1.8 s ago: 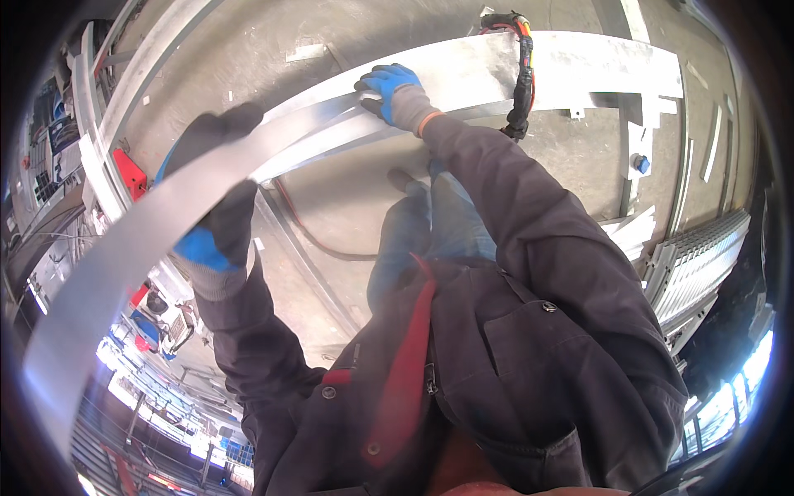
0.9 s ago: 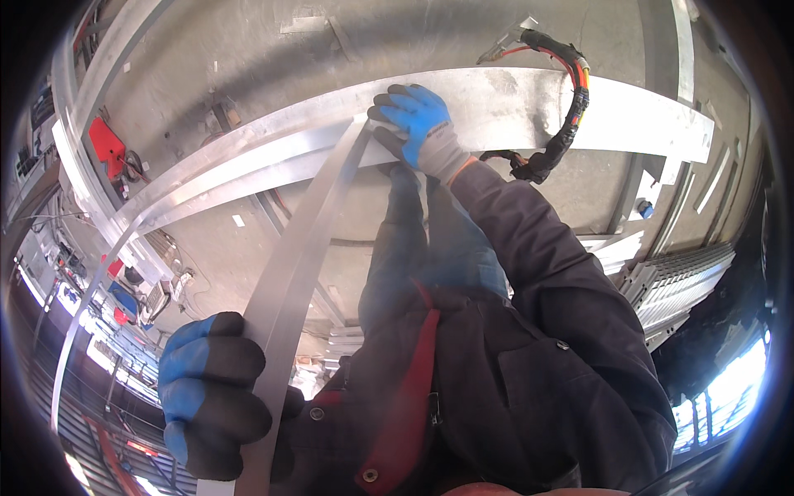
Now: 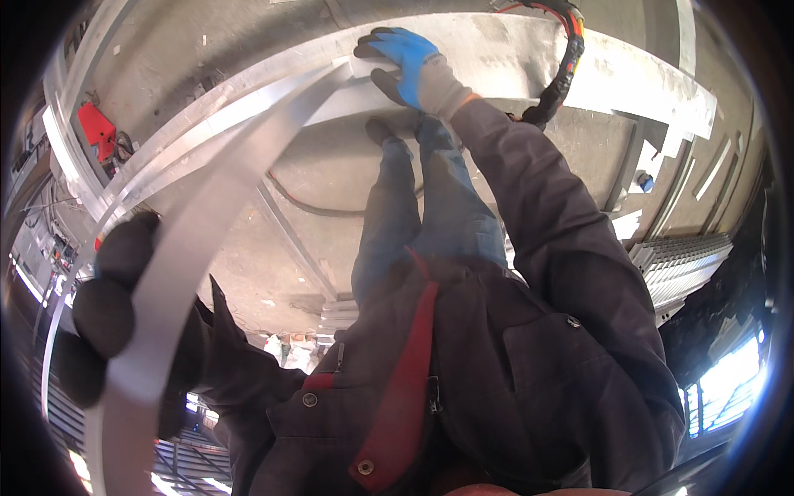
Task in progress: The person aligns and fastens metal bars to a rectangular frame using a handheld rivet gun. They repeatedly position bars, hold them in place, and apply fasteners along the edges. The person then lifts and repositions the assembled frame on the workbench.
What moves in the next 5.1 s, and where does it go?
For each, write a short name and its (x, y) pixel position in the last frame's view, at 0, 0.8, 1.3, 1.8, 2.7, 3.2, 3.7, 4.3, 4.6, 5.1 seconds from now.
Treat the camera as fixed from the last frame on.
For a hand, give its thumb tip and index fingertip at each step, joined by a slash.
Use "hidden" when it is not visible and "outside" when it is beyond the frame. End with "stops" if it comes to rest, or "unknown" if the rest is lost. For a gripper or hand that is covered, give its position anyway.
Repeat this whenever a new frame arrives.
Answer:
long aluminum bar: (193, 236) (157, 195) (154, 230) (202, 204) (192, 209) (146, 182) (120, 220) (117, 227) stops
silver welding gun with hose: (527, 4) hidden hidden outside (590, 18) (569, 60) (556, 48) (476, 87) (467, 83) (460, 79)
left hand: (67, 289)/(79, 256) (95, 282)/(81, 209) (75, 254)/(77, 202) (144, 270)/(123, 278) (134, 255)/(107, 254) (59, 290)/(57, 157) (85, 266)/(54, 160) (72, 283)/(53, 142) (99, 294)/(55, 155) (92, 287)/(56, 153)
right hand: (375, 71)/(360, 52) (360, 70)/(353, 43) (357, 69)/(354, 43) outside (571, 2)/outside (572, 113)/(535, 81) (533, 102)/(510, 100) (481, 132)/(455, 126) (462, 142)/(451, 137) (454, 138)/(444, 127)

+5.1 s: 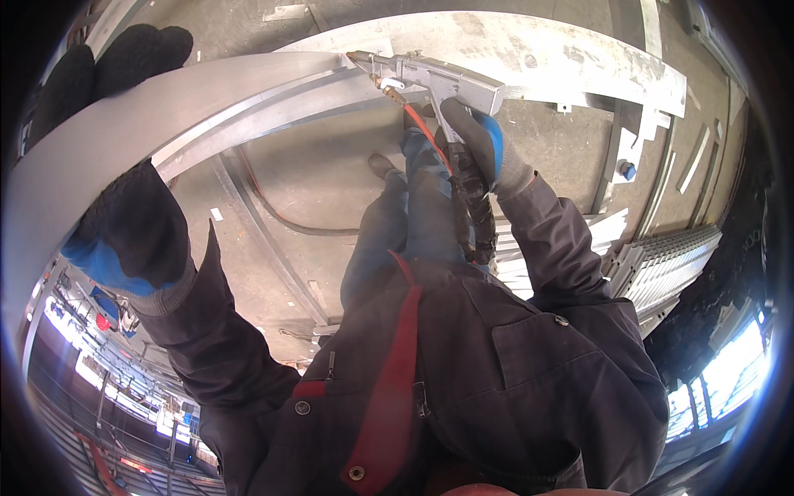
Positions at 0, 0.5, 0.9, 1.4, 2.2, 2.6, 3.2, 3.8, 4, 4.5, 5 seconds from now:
long aluminum bar: (128, 128) (129, 129) hidden hidden hidden hidden (121, 104) outside hidden (504, 41) (504, 41)
silver welding gun with hose: (444, 82) (442, 83) (442, 83) (440, 83) (442, 89) (442, 93) (505, 114) (528, 191) (512, 184) (418, 161) (263, 150)
left hand: (86, 156)/(94, 48) (74, 203)/(80, 112) unknown
right hand: (443, 123)/(432, 117) (439, 148)/(429, 117) (438, 135)/(430, 114) (439, 148)/(435, 125) (447, 150)/(436, 127) (446, 153)/(436, 131) (495, 164)/(485, 157) (527, 229)/(514, 208) (500, 227)/(490, 209) (433, 217)/(425, 202) (278, 201)/(284, 174)

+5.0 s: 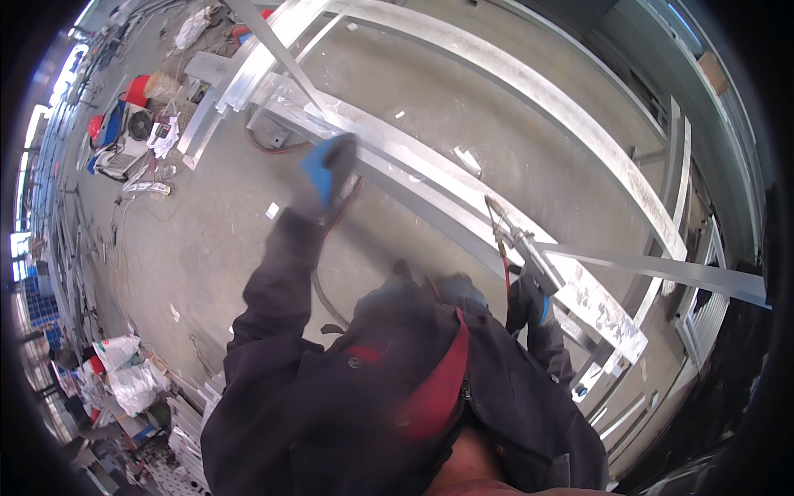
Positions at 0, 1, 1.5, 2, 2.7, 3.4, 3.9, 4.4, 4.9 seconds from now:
silver welding gun with hose: (531, 257) (457, 139) (411, 147) (396, 160) (393, 167) (440, 124) (433, 136) stops
long aluminum bar: (258, 27) (258, 27) (258, 27) (258, 27) (295, 71) (312, 81) (324, 88) (333, 93) (333, 92)
left hand: (354, 156)/(353, 138) (301, 115)/(304, 96) (323, 122)/(331, 112) (325, 125)/(332, 114) (304, 96)/(314, 84) (322, 118)/(327, 103) (328, 119)/(332, 109) stops
right hand: (520, 280)/(512, 271) (449, 150)/(437, 154) (425, 121)/(419, 125) (421, 123)/(416, 126) (422, 123)/(419, 126) (438, 130)/(425, 137) (439, 129)/(433, 131) (439, 135)/(427, 134) (441, 127)/(428, 134)

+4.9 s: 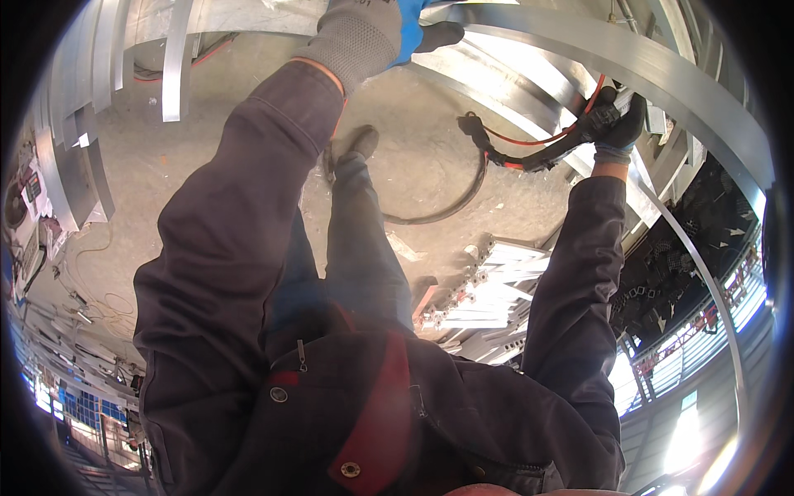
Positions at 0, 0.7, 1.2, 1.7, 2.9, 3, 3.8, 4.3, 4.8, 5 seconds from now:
left hand: (456, 28)/outside (454, 25)/(455, 9) (422, 25)/outside (414, 21)/outside (448, 21)/outside (450, 20)/outside (450, 20)/outside (459, 26)/outside stops
right hand: (641, 93)/(612, 83) (639, 95)/(621, 79) (636, 96)/(610, 75) (639, 96)/(607, 67) stops

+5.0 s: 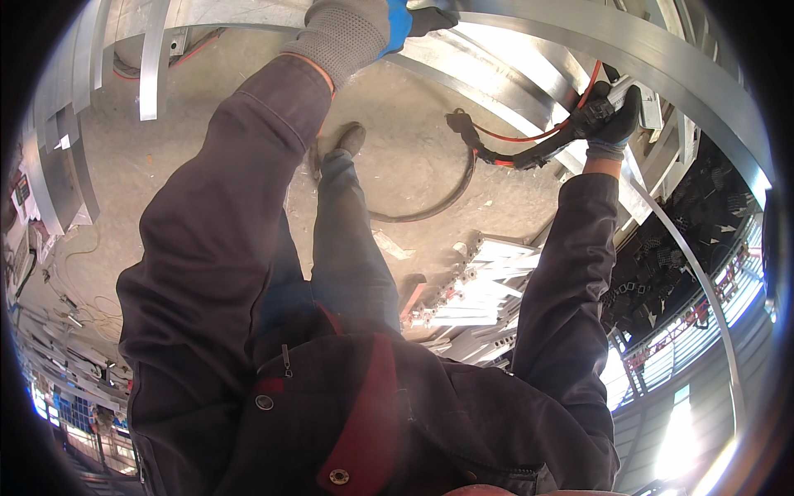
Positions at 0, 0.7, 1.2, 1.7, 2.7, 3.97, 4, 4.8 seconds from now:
silver welding gun with hose: (627, 84) (624, 91) (624, 89) (632, 75) (592, 99) (621, 92) (621, 92) (587, 120)
long aluminum bar: (610, 33) (616, 41) (618, 38) (692, 75) outside (121, 197) stops
left hand: (448, 18)/outside (434, 15)/outside (419, 17)/outside (419, 10)/outside unknown
right hand: (634, 92)/(602, 63) (634, 90)/(611, 75) (632, 89)/(605, 70) (629, 85)/(599, 61) (626, 82)/(603, 64) (611, 97)/(589, 77) (611, 96)/(589, 77) (635, 96)/(609, 72)

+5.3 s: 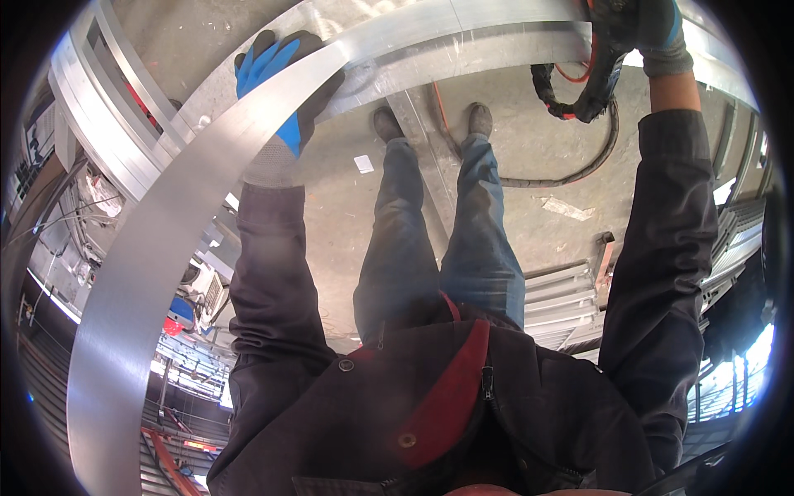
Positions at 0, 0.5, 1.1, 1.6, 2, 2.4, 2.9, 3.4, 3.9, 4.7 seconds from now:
silver welding gun with hose: (614, 15) (615, 11) (615, 6) outside hidden hidden (612, 3) outside hidden hidden
long aluminum bar: (143, 254) (143, 254) (143, 254) (143, 254) (143, 254) (143, 254) (143, 254) (158, 268) (182, 287) (162, 291)
left hand: (342, 72)/(327, 62) (340, 72)/(329, 59) (337, 70)/(330, 53) (334, 74)/(320, 52) (334, 77)/(306, 51) (332, 74)/(303, 49) (336, 71)/(321, 54) (341, 60)/(306, 17) (335, 60)/(307, 22) (344, 64)/(311, 35)

